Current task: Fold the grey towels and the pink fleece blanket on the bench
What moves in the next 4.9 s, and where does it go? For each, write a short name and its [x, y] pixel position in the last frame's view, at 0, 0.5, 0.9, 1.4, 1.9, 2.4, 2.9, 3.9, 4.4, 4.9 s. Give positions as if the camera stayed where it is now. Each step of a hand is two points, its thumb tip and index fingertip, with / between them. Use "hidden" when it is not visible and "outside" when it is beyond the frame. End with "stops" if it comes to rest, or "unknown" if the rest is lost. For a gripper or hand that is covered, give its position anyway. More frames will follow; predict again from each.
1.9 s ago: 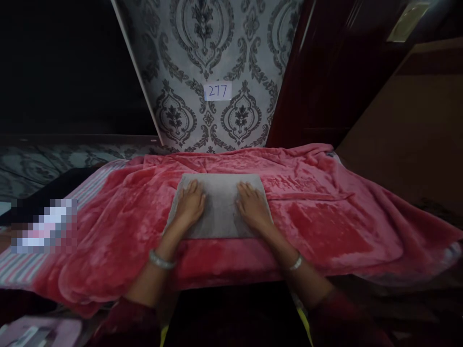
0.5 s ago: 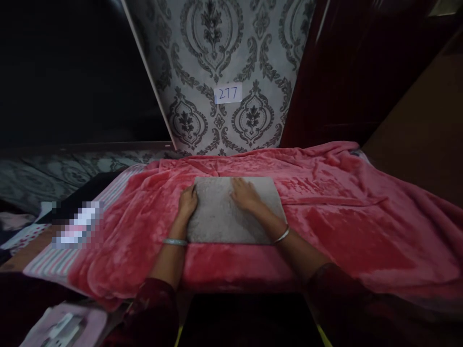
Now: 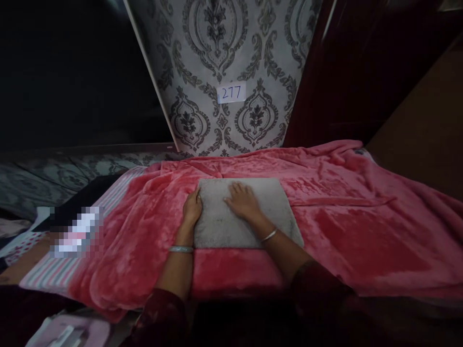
folded grey towel: [243, 212] [243, 212] [243, 212] [243, 212] [243, 212] [243, 212] [240, 212] [242, 210] [219, 240] [220, 242]
left hand: [197, 196]/[199, 187] [199, 194]/[199, 185] [211, 196]/[211, 186] [211, 194]/[211, 185] [216, 218]/[216, 203] [215, 217]/[211, 204] [196, 212]/[191, 210] [224, 222]/[217, 213] [184, 231]/[180, 225] [186, 237]/[182, 229]
right hand: [225, 198]/[229, 186] [248, 189]/[247, 178] [214, 190]/[214, 182] [272, 191]/[274, 183] [219, 224]/[216, 207] [283, 222]/[288, 206] [283, 208]/[281, 199] [280, 207]/[277, 205] [285, 242]/[285, 252] [240, 205]/[239, 203]

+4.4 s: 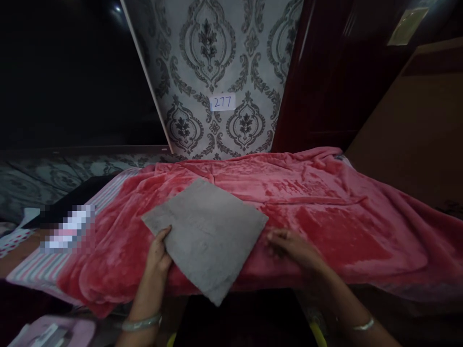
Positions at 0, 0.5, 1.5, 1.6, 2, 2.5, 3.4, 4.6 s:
folded grey towel: [207, 234] [207, 236] [227, 217] stops
left hand: [174, 226]/[171, 220] [176, 232]/[172, 224] [203, 215]/[202, 206] [201, 215]/[201, 206] [219, 183]/[225, 181] [249, 186]/[253, 186] [234, 178]/[241, 177] [215, 193]/[222, 187]
right hand: [264, 232]/[265, 243] [228, 203]/[227, 201] [256, 213]/[251, 207] [258, 215]/[253, 208] [233, 199]/[227, 189] [237, 207]/[230, 194] [233, 242]/[218, 223] [198, 238]/[187, 225]

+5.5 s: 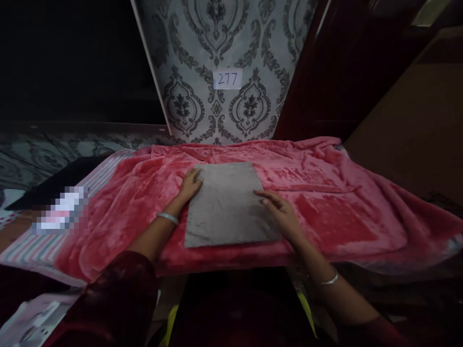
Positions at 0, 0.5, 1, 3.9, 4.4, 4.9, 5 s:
folded grey towel: [229, 202] [230, 203] [228, 205] [228, 187] [357, 240] hidden hidden
left hand: [204, 179]/[204, 171] [192, 198]/[194, 195] [199, 190]/[202, 189] unknown
right hand: [260, 203]/[253, 195] [264, 195]/[263, 190] [257, 190]/[254, 191] [257, 184]/[249, 182] unknown

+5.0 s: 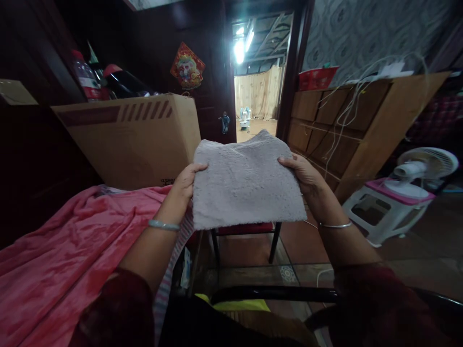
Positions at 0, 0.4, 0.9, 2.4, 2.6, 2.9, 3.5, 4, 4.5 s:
folded grey towel: [246, 183] [253, 189] [254, 189] [253, 196] [253, 196] [253, 196] hidden hidden hidden
pink fleece blanket: [76, 265] [76, 265] [76, 265] [76, 265] [76, 265] [76, 265] [76, 265] [76, 265] outside
left hand: [208, 168]/[210, 162] [224, 173]/[225, 169] [221, 173]/[219, 164] [224, 230]/[226, 206] [185, 269]/[185, 239] outside unknown
right hand: [276, 161]/[273, 157] [280, 168]/[279, 167] [282, 166]/[282, 161] [262, 178]/[260, 169] unknown

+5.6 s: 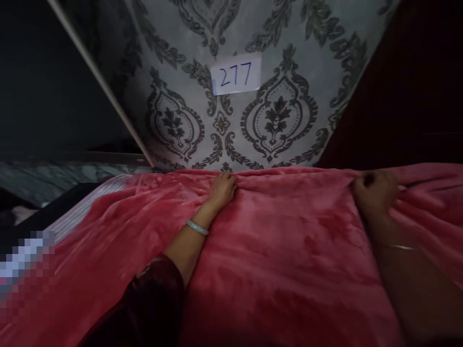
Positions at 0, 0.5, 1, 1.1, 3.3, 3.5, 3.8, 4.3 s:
pink fleece blanket: [260, 260] [262, 261] [263, 258] [263, 257] [237, 249] [239, 247] [244, 247] [240, 260]
left hand: [236, 185]/[236, 186] [200, 184]/[199, 183] [210, 178]/[206, 173] [205, 179]/[206, 176] unknown
right hand: [357, 177]/[355, 175] [344, 188]/[342, 184] [341, 182]/[348, 170] [346, 179]/[351, 171] [290, 196]/[291, 195] stops

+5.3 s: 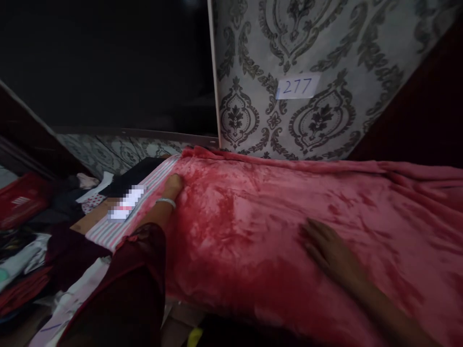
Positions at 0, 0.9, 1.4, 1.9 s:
pink fleece blanket: [286, 236] [281, 248] [281, 248] [330, 240]
right hand: [307, 240]/[301, 225] [360, 311]/[350, 281] [462, 334]/[446, 301] unknown

